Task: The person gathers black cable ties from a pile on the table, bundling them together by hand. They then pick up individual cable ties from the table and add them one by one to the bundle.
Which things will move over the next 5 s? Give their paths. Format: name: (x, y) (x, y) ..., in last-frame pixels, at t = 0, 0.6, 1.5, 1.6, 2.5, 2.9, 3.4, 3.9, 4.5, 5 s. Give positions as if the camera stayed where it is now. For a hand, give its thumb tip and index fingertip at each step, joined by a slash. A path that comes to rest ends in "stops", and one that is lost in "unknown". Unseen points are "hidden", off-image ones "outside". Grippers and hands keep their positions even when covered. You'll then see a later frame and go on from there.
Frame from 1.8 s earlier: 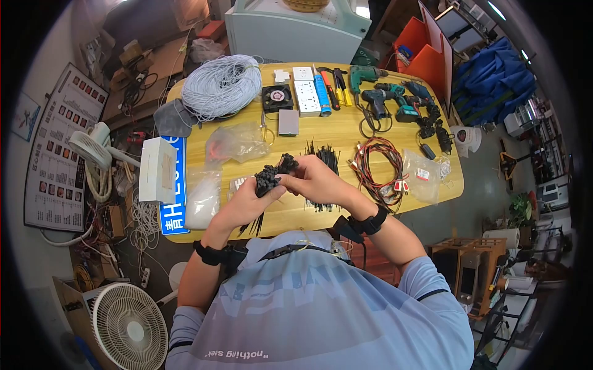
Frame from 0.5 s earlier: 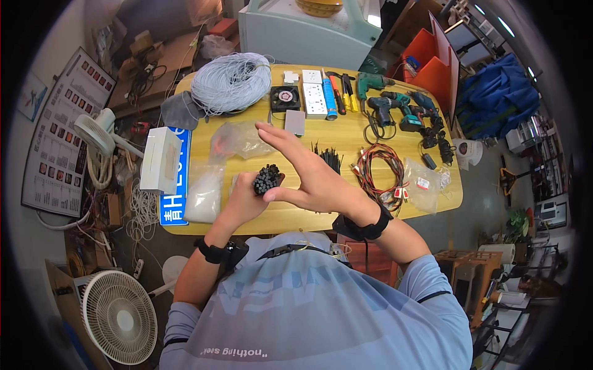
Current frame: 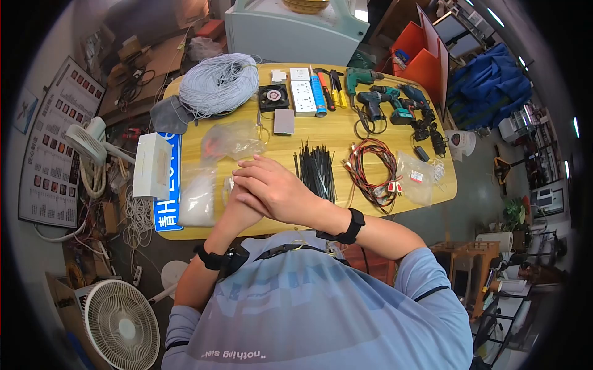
thick bundle of black cable ties: (261, 190) (266, 200) (234, 195) (235, 196) (234, 200) (232, 200) (233, 198) (225, 187) (255, 161) (259, 173)
small bunch of black cable ties: hidden hidden hidden hidden hidden (330, 171) (327, 172) (330, 147) (274, 154) (278, 159)
left hand: (276, 193)/(270, 172) (277, 208)/(274, 204) (242, 195)/(239, 197) (243, 195)/(240, 197) (245, 194)/(239, 206) (243, 196)/(237, 206) (245, 195)/(237, 205) (237, 180)/(237, 195) (278, 149)/(281, 159) (282, 172)/(280, 182)
right hand: (242, 197)/(237, 177) (262, 196)/(274, 195) (311, 182)/(319, 181) (310, 183)/(318, 182) (324, 180)/(328, 180) (328, 170)/(330, 174) (326, 168)/(325, 173) (332, 153)/(330, 156) (278, 162)/(273, 167) (285, 138)/(283, 140)

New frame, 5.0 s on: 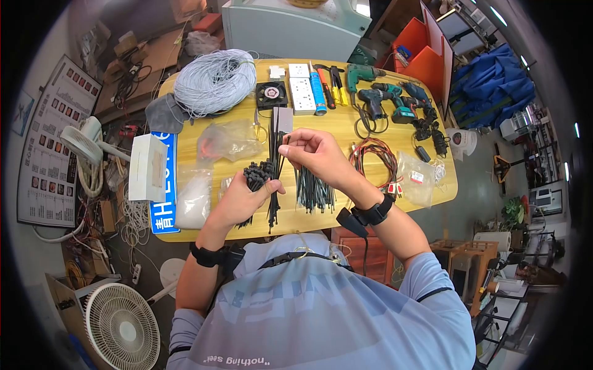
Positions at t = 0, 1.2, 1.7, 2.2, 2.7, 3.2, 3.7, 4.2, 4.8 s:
thick bundle of black cable ties: (255, 182) (239, 174) (231, 174) (237, 176) (232, 179) (230, 180) (229, 181) (231, 180) (234, 183)
small bunch of black cable ties: (275, 168) (255, 156) (242, 155) (241, 154) (249, 158) (237, 160) (238, 163) (235, 159) (238, 164)
left hand: (279, 182)/(277, 192) (253, 148)/(263, 153) (238, 147)/(247, 151) (247, 151)/(248, 157) (237, 153)/(241, 153) (233, 154)/(238, 153) (231, 154)/(239, 156) (237, 154)/(242, 156) (239, 157)/(245, 159)
right hand: (283, 148)/(281, 148) (287, 146)/(286, 147) (278, 165)/(276, 158) (263, 164)/(261, 159) (286, 152)/(291, 158) (273, 167)/(269, 158) (283, 193)/(263, 162) (272, 179)/(266, 166) (275, 180)/(265, 170)

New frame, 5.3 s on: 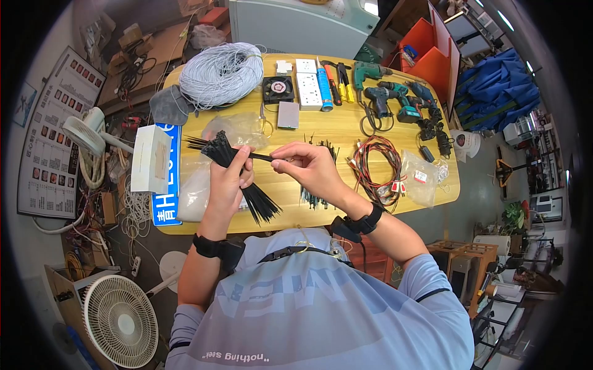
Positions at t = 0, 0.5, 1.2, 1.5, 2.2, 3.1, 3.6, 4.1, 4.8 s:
thick bundle of black cable ties: (238, 173) (247, 177) (263, 178) (263, 184) hidden (265, 187) (258, 185) (265, 183) (280, 172)
small bunch of black cable ties: (242, 153) (267, 176) hidden hidden hidden hidden hidden hidden hidden
left hand: (244, 148)/(250, 149) (260, 177)/(252, 178) (269, 185)/(260, 177) (265, 184)/(262, 178) (279, 200)/(276, 186) (274, 191)/(271, 188) (276, 180)/(269, 184) (281, 179)/(277, 187) (295, 169)/(289, 179)
right hand: (276, 165)/(273, 158) (291, 172)/(288, 167) (281, 184)/(280, 177) (278, 191)/(277, 179) (251, 206)/(242, 187) (324, 171)/(323, 163) (334, 177)/(340, 182) (328, 175)/(334, 176) (338, 172)/(340, 177)

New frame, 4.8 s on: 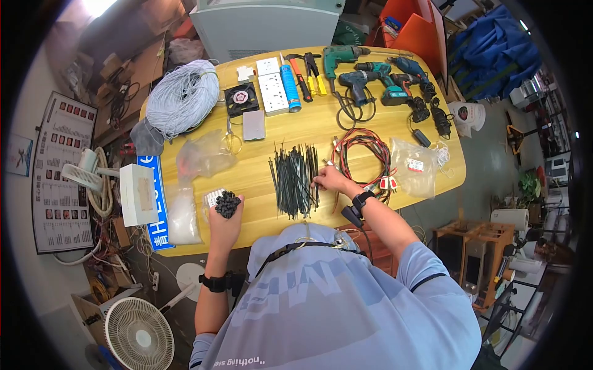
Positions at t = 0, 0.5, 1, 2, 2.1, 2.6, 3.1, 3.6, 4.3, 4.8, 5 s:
thick bundle of black cable ties: (227, 204) (225, 204) (252, 173) (274, 190) (273, 190) (271, 190) (274, 190) (275, 189) (281, 190) (282, 194) (285, 200)
small bunch of black cable ties: (314, 176) (312, 169) (283, 170) (287, 190) (286, 191) (285, 192) (285, 193) (290, 189) (299, 176) (310, 156) (320, 145)
left hand: (242, 199)/(238, 209) (239, 201)/(237, 212) (269, 167)/(267, 177) (292, 196)/(291, 195) (291, 196)/(289, 196) (291, 196)/(289, 195) (290, 198)/(289, 201) (292, 195)/(292, 199) (296, 196)/(294, 200) (298, 200)/(294, 204) (298, 206)/(295, 210)
right hand: (313, 179)/(317, 183) (313, 174)/(314, 181) (284, 182)/(280, 189) (287, 167)/(290, 175) (289, 167)/(294, 174) (293, 168)/(295, 169) (292, 168)/(288, 172) (293, 160)/(279, 172) (307, 143)/(292, 156) (325, 114)/(306, 127) (341, 95)/(323, 103)

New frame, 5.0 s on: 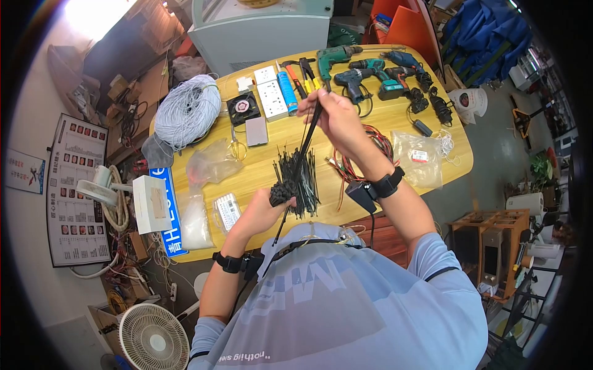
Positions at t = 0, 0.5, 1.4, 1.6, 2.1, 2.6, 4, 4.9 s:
thick bundle of black cable ties: (282, 193) (260, 188) (260, 191) (259, 190) (235, 186) (238, 184) (245, 187) (236, 183)
small bunch of black cable ties: (308, 137) (277, 163) (278, 194) (277, 195) (304, 151) (280, 132) (260, 143) (254, 166)
left hand: (295, 198)/(292, 203) (280, 183)/(277, 195) (280, 189)/(277, 200) (280, 186)/(278, 198) (252, 170)/(260, 174) (255, 168)/(265, 166) (255, 166)/(266, 168) (238, 158)/(248, 150)
right hand: (322, 89)/(307, 98) (302, 127)/(294, 125) (290, 190)/(289, 185) (295, 190)/(295, 187) (319, 154)/(322, 160) (300, 143)/(289, 155) (290, 155)/(285, 161) (287, 175)/(287, 186)

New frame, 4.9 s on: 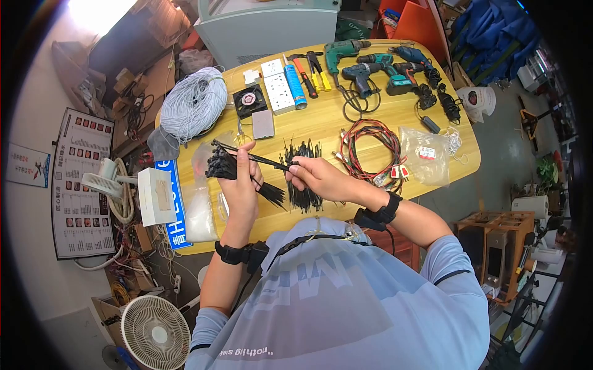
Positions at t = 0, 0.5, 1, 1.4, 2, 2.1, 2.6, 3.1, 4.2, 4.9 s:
thick bundle of black cable ties: (240, 176) (228, 172) (246, 178) (245, 175) (247, 172) (249, 169) (261, 165) (260, 172) (266, 172) (271, 187)
small bunch of black cable ties: (259, 159) (255, 160) (273, 154) (263, 165) (283, 161) (281, 162) (280, 166) (283, 176) hidden hidden
left hand: (242, 150)/(253, 143) (218, 147)/(234, 146) (252, 155)/(263, 153) (247, 151)/(260, 155) (261, 152)/(268, 150) (262, 149)/(268, 147) (275, 152)/(278, 166) (274, 156)/(278, 164) (278, 174)/(277, 170) (281, 181)/(278, 160)
right hand: (292, 168)/(292, 179) (293, 170)/(294, 182) (288, 159)/(289, 173) (280, 174)/(282, 183) (274, 139)/(263, 145) (270, 139)/(258, 143) (274, 143)/(272, 156) (275, 147)/(268, 160) (276, 164)/(255, 155) (260, 196)/(245, 162)

